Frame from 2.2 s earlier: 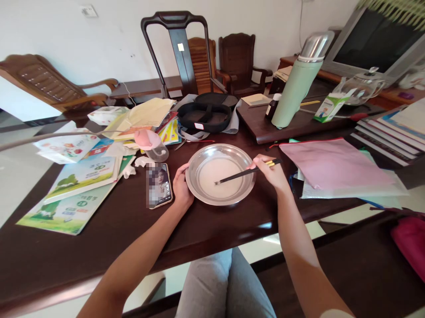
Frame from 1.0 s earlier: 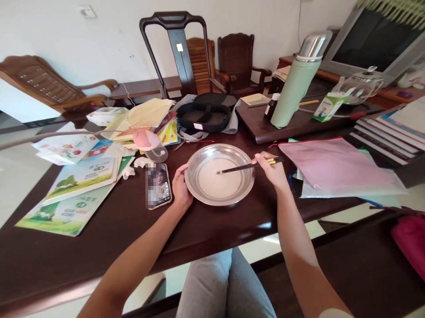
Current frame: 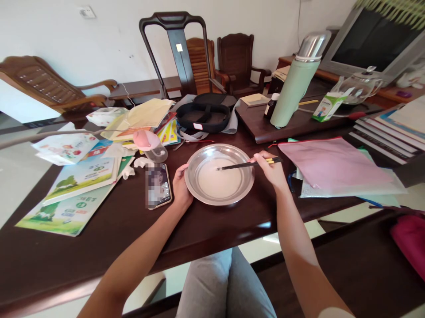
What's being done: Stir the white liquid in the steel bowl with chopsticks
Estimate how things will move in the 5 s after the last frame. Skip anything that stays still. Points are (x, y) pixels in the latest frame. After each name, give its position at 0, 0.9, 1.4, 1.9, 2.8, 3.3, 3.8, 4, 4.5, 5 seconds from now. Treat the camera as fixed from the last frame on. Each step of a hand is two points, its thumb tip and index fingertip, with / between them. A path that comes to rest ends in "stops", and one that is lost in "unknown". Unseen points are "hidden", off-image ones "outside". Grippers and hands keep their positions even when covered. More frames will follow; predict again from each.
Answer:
pair of black chopsticks with gold bands: (249, 164) (249, 170) (251, 168) (252, 165) (248, 165) (248, 165) (247, 166) (258, 167) stops
left hand: (189, 166)/(187, 167) (185, 167)/(186, 163) (189, 166)/(186, 165) (188, 165)/(183, 170) (185, 170)/(183, 172) (187, 168)/(184, 172) (188, 166)/(183, 173) (188, 166)/(183, 168) (184, 164)/(184, 161) (181, 163)/(190, 162)

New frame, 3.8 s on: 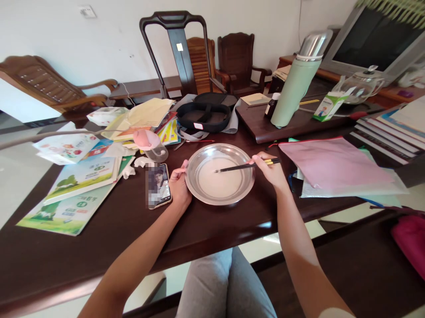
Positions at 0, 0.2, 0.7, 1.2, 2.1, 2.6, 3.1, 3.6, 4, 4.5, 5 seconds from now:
pair of black chopsticks with gold bands: (248, 166) (259, 167) (258, 167) (257, 168) (259, 167) (257, 168) (252, 171) (246, 171) (252, 170) (245, 171) (244, 167)
left hand: (188, 166)/(183, 173) (188, 165)/(184, 167) (184, 164)/(184, 161) (181, 163)/(190, 162) (185, 162)/(194, 168) stops
right hand: (253, 156)/(250, 165) (262, 150)/(260, 165) (261, 150)/(260, 165) (260, 151)/(259, 166) (262, 151)/(259, 166) (261, 152)/(258, 166) (256, 155)/(254, 168) (252, 157)/(251, 168) (256, 155)/(254, 168) (251, 157)/(250, 168) (251, 157)/(250, 166)

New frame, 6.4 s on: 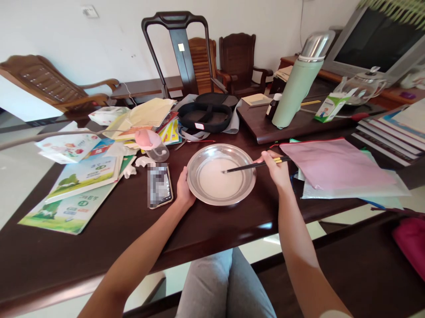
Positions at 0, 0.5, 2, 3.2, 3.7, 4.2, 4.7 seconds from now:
pair of black chopsticks with gold bands: (256, 165) (258, 167) (246, 166) (247, 171) (246, 166) (251, 165) (259, 165)

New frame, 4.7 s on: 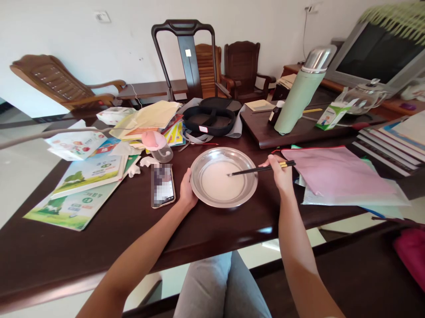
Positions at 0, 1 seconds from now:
pair of black chopsticks with gold bands: (261, 169) (252, 174)

